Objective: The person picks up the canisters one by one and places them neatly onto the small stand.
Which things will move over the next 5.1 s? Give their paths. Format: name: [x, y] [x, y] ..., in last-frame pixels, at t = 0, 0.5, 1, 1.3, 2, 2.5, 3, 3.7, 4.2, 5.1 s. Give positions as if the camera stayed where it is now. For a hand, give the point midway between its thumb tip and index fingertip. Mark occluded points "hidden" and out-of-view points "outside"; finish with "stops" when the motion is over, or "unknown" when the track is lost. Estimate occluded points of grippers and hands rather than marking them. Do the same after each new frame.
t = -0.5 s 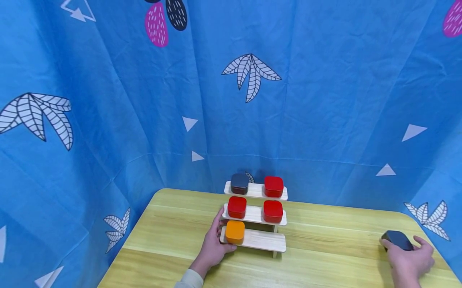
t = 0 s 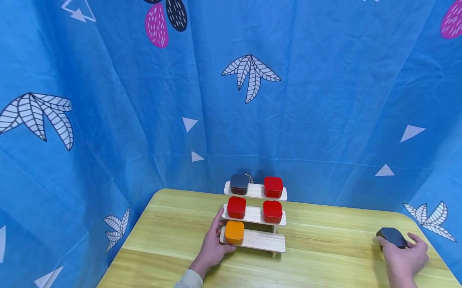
dark gray square canister: [391, 238] [385, 235] [379, 233] [375, 231] [368, 232] [362, 230] [356, 229] [347, 230] [338, 230] [321, 232]
right hand: [392, 231] [387, 228] [381, 228] [378, 226] [370, 227] [366, 226] [360, 226] [349, 227] [340, 227] [323, 229]

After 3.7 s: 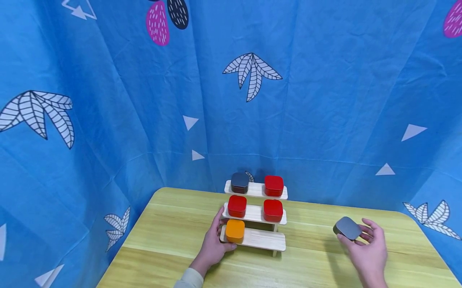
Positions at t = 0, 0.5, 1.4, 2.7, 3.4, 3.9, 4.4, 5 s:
dark gray square canister: [347, 229] [339, 229] [321, 231] [293, 235] [286, 237] [282, 237] [278, 236] [275, 236]
right hand: [349, 226] [341, 226] [323, 228] [297, 232] [289, 233] [285, 234] [282, 232] [279, 232]

